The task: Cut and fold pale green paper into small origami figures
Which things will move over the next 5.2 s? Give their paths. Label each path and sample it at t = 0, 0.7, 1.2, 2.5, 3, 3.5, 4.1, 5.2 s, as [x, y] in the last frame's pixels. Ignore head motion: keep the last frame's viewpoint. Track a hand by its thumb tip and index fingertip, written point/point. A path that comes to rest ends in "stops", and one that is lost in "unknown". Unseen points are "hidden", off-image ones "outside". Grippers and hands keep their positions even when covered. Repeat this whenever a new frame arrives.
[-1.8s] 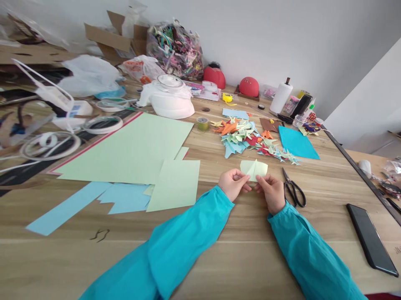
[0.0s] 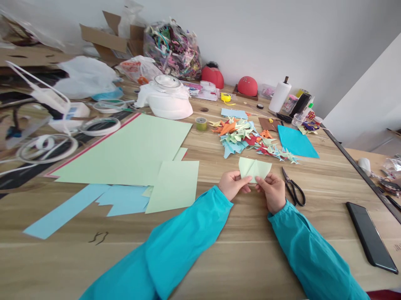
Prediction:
left hand: [255, 177]/[251, 179] [255, 181]/[255, 187] [254, 181]/[252, 186] [255, 176]/[249, 186] [259, 180]/[251, 187] [256, 178]/[250, 185] [256, 177]/[249, 183] [260, 184]/[249, 192]
right hand: [256, 177]/[259, 176] [256, 178]/[259, 178] [255, 178]/[256, 179] [253, 180]/[252, 187] [254, 179]/[254, 188] [255, 178]/[254, 186] [255, 178]/[256, 192] [252, 182]/[252, 196]

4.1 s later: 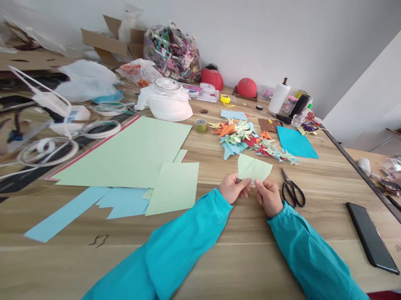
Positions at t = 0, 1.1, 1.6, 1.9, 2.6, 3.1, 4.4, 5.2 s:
small folded pale green paper: [254, 168] [253, 171] [257, 171] [259, 171] [261, 175] [263, 176] [263, 176] [254, 173]
left hand: [255, 179]/[249, 184] [260, 186]/[249, 193] [256, 180]/[250, 187] [254, 178]/[248, 187] [258, 187]/[250, 193] [259, 189]/[251, 197] [259, 190]/[252, 196] [260, 187]/[254, 193]

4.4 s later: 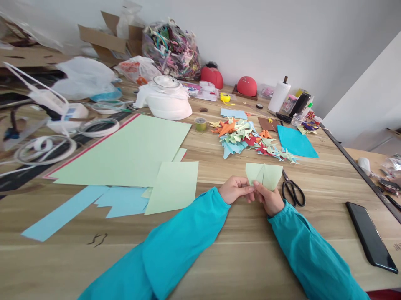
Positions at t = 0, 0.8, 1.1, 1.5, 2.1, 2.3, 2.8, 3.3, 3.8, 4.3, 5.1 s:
small folded pale green paper: [263, 175] [254, 173] [253, 173] [253, 173] [250, 172] [250, 172] [252, 174] [253, 181] [258, 173] [255, 176] [259, 173]
left hand: [259, 189]/[252, 195] [260, 186]/[254, 192] [259, 186]/[254, 194] [260, 186]/[253, 194] [260, 185]/[254, 192] [259, 185]/[253, 193] [258, 189]/[249, 198] [257, 195]/[252, 199] [256, 183]/[252, 187] [257, 186]/[251, 191] [254, 180]/[251, 166]
right hand: [255, 181]/[258, 194] [256, 180]/[258, 197] [256, 180]/[259, 199] [256, 180]/[257, 200] [256, 181]/[261, 199] [257, 179]/[260, 200] [252, 184]/[255, 202] [254, 181]/[252, 188] [255, 181]/[255, 179] [260, 177]/[260, 177] [263, 175]/[264, 173]

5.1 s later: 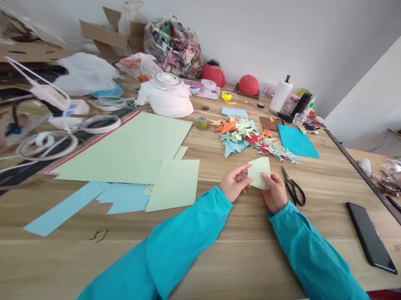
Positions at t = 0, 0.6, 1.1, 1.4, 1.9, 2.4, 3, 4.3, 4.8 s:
small folded pale green paper: [259, 172] [256, 174] [255, 180] [254, 182] [262, 181] [259, 174] [262, 177] [258, 188] [258, 188]
left hand: [254, 179]/[252, 165] [251, 179]/[252, 173] [253, 177]/[250, 173] [249, 171]/[249, 171] [253, 179]/[256, 174] [253, 176]/[250, 173] [254, 177]/[252, 176] [258, 183]/[255, 188] [258, 183]/[255, 188]
right hand: [264, 174]/[265, 173] [256, 179]/[259, 172] [257, 178]/[258, 176] [257, 178]/[257, 177] [262, 174]/[262, 174] [277, 173]/[259, 180] [256, 180]/[256, 183] stops

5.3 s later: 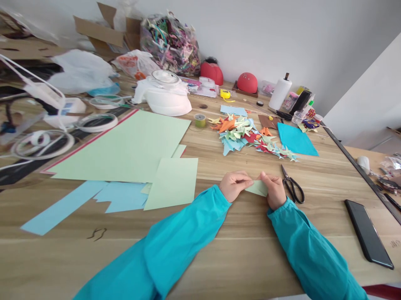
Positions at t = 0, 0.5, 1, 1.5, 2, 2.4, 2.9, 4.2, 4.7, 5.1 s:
small folded pale green paper: [258, 187] [255, 187] [253, 175] [256, 173] [256, 169] [255, 170] [257, 169] [252, 180] [249, 184] [249, 186]
left hand: [256, 182]/[254, 187] [255, 180]/[252, 186] [250, 172]/[246, 178] [254, 176]/[248, 179] [249, 170]/[246, 172] [248, 169]/[245, 173] [252, 174]/[247, 174] [249, 173]/[251, 166] [247, 173]/[248, 167] [248, 175]/[252, 172]
right hand: [259, 174]/[258, 184] [255, 179]/[256, 185] [254, 177]/[253, 185] [256, 174]/[258, 185] [260, 172]/[263, 183] [259, 173]/[260, 182] [262, 171]/[261, 179] [256, 176]/[248, 177] [257, 175]/[254, 173] [254, 177]/[254, 174]

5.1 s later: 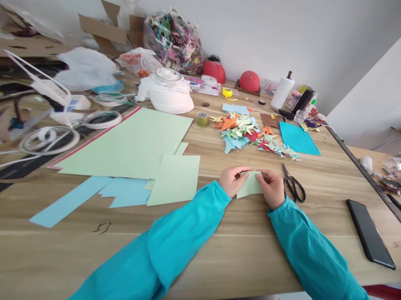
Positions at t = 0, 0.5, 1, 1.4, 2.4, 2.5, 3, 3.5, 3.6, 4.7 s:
left hand: [249, 173]/[253, 170] [244, 180]/[244, 178] [247, 179]/[244, 178] [248, 178]/[243, 178] [248, 176]/[243, 179] [248, 177]/[243, 179] [248, 178]/[242, 179] [247, 178]/[243, 179] [246, 178]/[244, 178] [248, 184]/[250, 183]
right hand: [256, 176]/[256, 172] [255, 178]/[252, 175] [255, 179]/[254, 176] [255, 179]/[253, 175] [254, 185]/[248, 186] [255, 186]/[247, 186] [256, 186]/[248, 187] [256, 186]/[248, 187] [256, 186]/[248, 187] [256, 184]/[249, 183]

